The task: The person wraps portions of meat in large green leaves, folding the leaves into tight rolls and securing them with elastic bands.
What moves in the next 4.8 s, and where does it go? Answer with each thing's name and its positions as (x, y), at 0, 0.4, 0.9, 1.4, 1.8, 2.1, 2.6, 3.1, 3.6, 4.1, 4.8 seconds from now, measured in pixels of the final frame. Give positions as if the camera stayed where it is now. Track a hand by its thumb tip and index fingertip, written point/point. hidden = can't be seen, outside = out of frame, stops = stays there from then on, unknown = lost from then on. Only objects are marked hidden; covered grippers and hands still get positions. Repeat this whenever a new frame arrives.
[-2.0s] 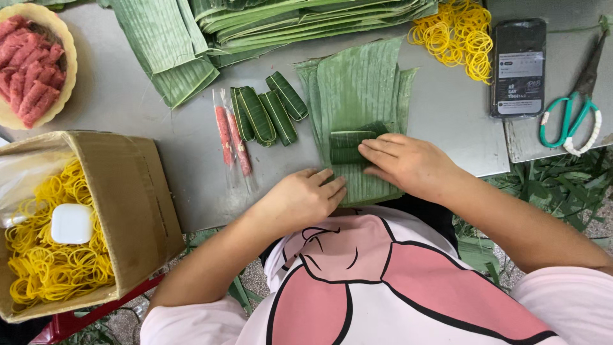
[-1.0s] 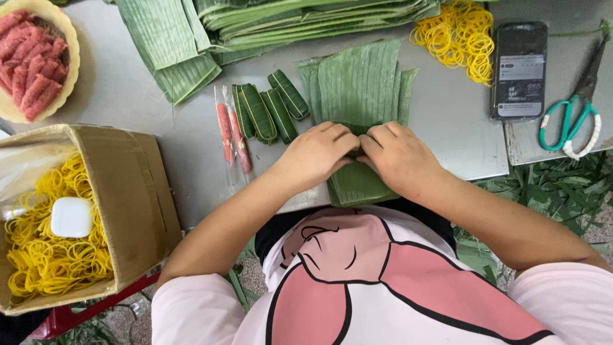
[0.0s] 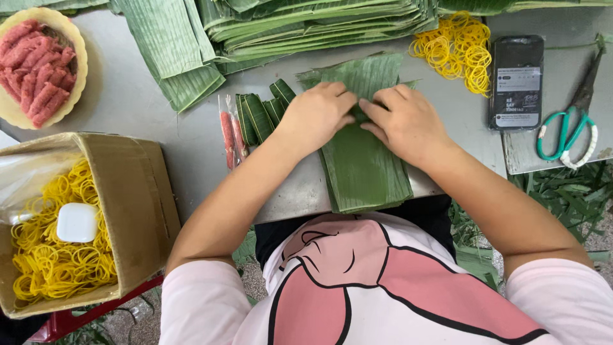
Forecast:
green leaf roll: (357, 110) (352, 86) (366, 92) (365, 130) (383, 163) (369, 156) (384, 182) (394, 175) (382, 169) (352, 157) (333, 134)
yellow rubber band: hidden hidden hidden hidden hidden hidden hidden hidden hidden (414, 49) (348, 162)
left hand: (349, 126)/(350, 106) (338, 90)/(342, 62) (373, 110)/(368, 66) (367, 158)/(357, 117) (367, 207)/(367, 119) (375, 186)/(365, 120) (366, 172)/(391, 189) (377, 206)/(393, 143) (390, 197)/(370, 129) (365, 196)/(337, 121) (354, 172)/(316, 101)
right hand: (366, 128)/(365, 108) (362, 106)/(360, 74) (386, 90)/(383, 59) (369, 181)/(356, 143) (387, 204)/(387, 140) (375, 201)/(371, 152) (375, 184)/(379, 165) (402, 150)/(388, 149) (395, 122)/(376, 123) (415, 60)/(419, 57) (368, 186)/(368, 182)

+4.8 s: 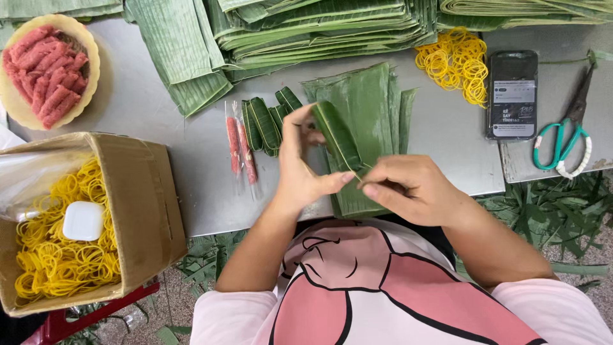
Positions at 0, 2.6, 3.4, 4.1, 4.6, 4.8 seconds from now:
green leaf roll: (337, 139) (249, 118) stops
dark green leaf strip: hidden hidden (82, 65) (340, 178) (367, 196) (357, 162)
large pale green leaf sheet: hidden outside hidden (367, 4) stops
left hand: (357, 177)/(321, 108) (226, 76)/(232, 48) (29, 49)/(28, 26) (331, 133)/(346, 130) (367, 198)/(362, 193) (303, 173)/(301, 157)
right hand: (369, 191)/(369, 187) (346, 30)/(351, 30) unknown

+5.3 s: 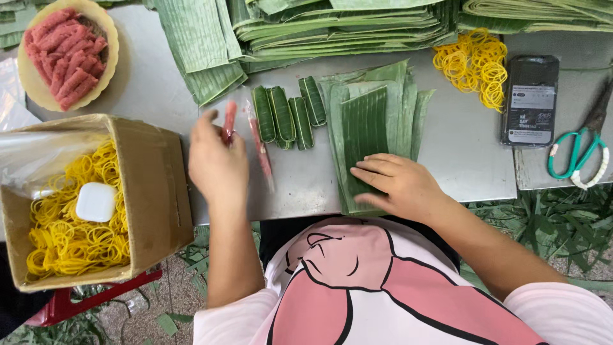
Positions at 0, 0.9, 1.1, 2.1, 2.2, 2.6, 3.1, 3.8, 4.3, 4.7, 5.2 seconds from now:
plastic-wrapped meat stick: (229, 123) (370, 165) (370, 166) hidden hidden hidden hidden hidden hidden hidden hidden
dark green leaf strip: (366, 139) (364, 139) (364, 139) (362, 125) (362, 123) (360, 116) (362, 133) (368, 133) hidden hidden hidden
green leaf wrapper: (375, 77) (375, 77) (375, 77) (375, 77) (375, 77) (375, 77) (379, 178) (367, 152) (365, 144) (365, 136) (362, 111)
left hand: (243, 136)/(226, 117) (344, 165)/(337, 170) (352, 164)/(339, 170) (361, 171)/(361, 156) (360, 160)/(360, 149) (360, 149)/(357, 138) (361, 216)/(363, 198) (359, 157)/(355, 144) (356, 155)/(355, 141) (354, 149)/(354, 132) (348, 124)/(350, 110)
right hand: (365, 196)/(354, 169) (396, 163)/(397, 175) (389, 168)/(398, 167) (377, 168)/(374, 153) (376, 162)/(375, 147) (383, 153)/(373, 135) (380, 155)/(371, 136) (382, 173)/(377, 149) (375, 156)/(371, 140) (372, 148)/(371, 131) (371, 124)/(366, 105)

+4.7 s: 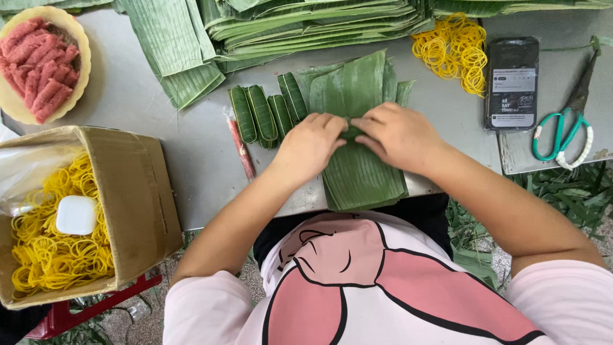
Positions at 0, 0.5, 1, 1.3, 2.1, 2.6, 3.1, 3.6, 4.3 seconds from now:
green leaf wrapper: (351, 130) (345, 104) (347, 75) (356, 126) (379, 195) hidden (392, 203) (374, 175) (405, 184)
left hand: (342, 144)/(340, 126) (334, 119)/(335, 104) (341, 97)/(339, 65) (368, 145)/(367, 109) (380, 189)/(386, 149) (377, 214)/(366, 136) (366, 209)/(386, 157) (373, 213)/(365, 144) (392, 229)/(382, 150)
right hand: (359, 142)/(357, 125) (358, 118)/(351, 98) (358, 99)/(352, 71) (379, 131)/(377, 87) (373, 221)/(367, 165) (381, 216)/(370, 154) (372, 207)/(364, 198) (388, 185)/(382, 155) (396, 163)/(378, 160)

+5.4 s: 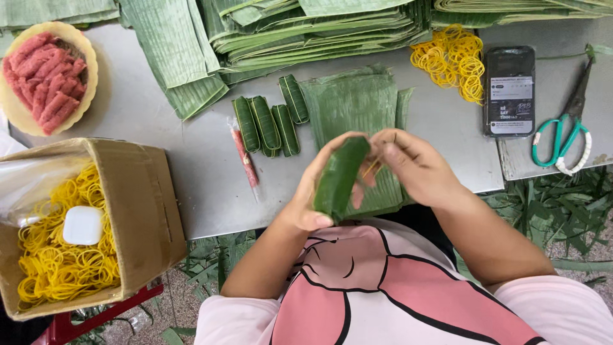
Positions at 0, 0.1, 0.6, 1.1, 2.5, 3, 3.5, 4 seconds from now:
green leaf wrapper: (341, 178) (351, 190) (344, 152) (327, 199) (347, 204) (240, 110) (237, 113) (233, 118)
large pale green leaf sheet: (354, 7) (354, 7) (354, 7) hidden hidden (365, 1) (320, 66) (406, 14)
yellow rubber band: (374, 167) (385, 152) (338, 155) (327, 209) (363, 198) hidden hidden hidden
left hand: (337, 223)/(360, 138) (352, 232)/(363, 143) (346, 186)/(341, 124) (363, 227)/(288, 171) (344, 242)/(342, 158) (279, 153)/(250, 104) (242, 90)/(240, 94) (153, 259)/(150, 211)
right hand: (386, 146)/(374, 149) (401, 135)/(380, 144) (356, 193)/(364, 188) (389, 162)/(347, 147) (368, 169)/(351, 166) outside/(350, 13) (358, 120)/(354, 132) (398, 33)/(392, 64)

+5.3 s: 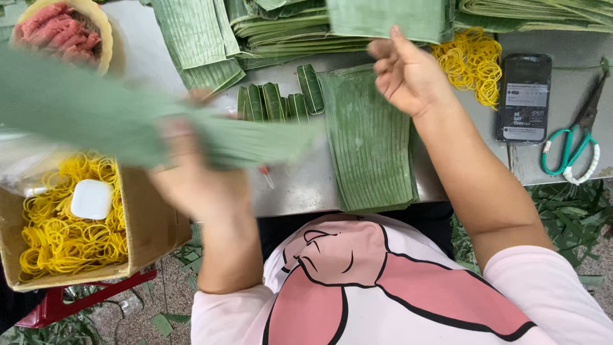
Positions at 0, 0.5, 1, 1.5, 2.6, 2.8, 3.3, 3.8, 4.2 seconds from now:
plastic-wrapped meat stick: (263, 169) (263, 169) (263, 169) (244, 146) (389, 163) (391, 162) hidden hidden hidden
dark green leaf strip: (144, 120) (348, 174) (359, 201) (368, 144) (371, 132) (373, 131) (369, 125) (367, 113) (368, 126)
left hand: (179, 135)/(175, 116) (342, 132)/(357, 129) (357, 193)/(353, 186) (252, 149)/(234, 149) (360, 172)/(352, 167) (368, 195)/(368, 168) (365, 173)/(365, 158) (360, 141)/(357, 132) (370, 219)/(368, 198)
right hand: (403, 29)/(387, 46) (381, 174)/(352, 166) (381, 171)/(378, 162) (372, 188)/(356, 172) (385, 175)/(389, 165) (391, 194)/(380, 170) (383, 173)/(379, 155) (386, 146)/(375, 130) (383, 155)/(376, 136)

